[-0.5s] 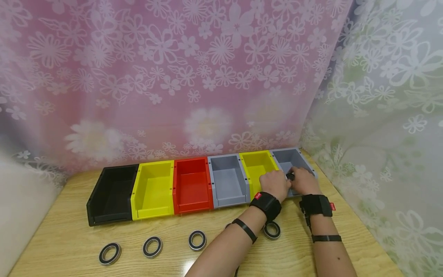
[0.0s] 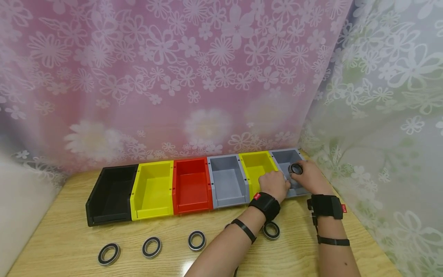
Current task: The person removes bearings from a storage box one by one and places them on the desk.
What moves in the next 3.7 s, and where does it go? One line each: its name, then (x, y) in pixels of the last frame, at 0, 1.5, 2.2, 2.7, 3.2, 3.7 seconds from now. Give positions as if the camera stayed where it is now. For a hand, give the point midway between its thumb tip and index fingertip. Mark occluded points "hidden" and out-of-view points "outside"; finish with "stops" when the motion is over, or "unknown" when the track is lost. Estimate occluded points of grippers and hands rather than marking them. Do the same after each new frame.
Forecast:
black and silver ring bearing: (296, 169) (311, 181) (309, 213) (310, 218) stops
right hand: (295, 169) (307, 186) (313, 218) (313, 221) (311, 221) (309, 222)

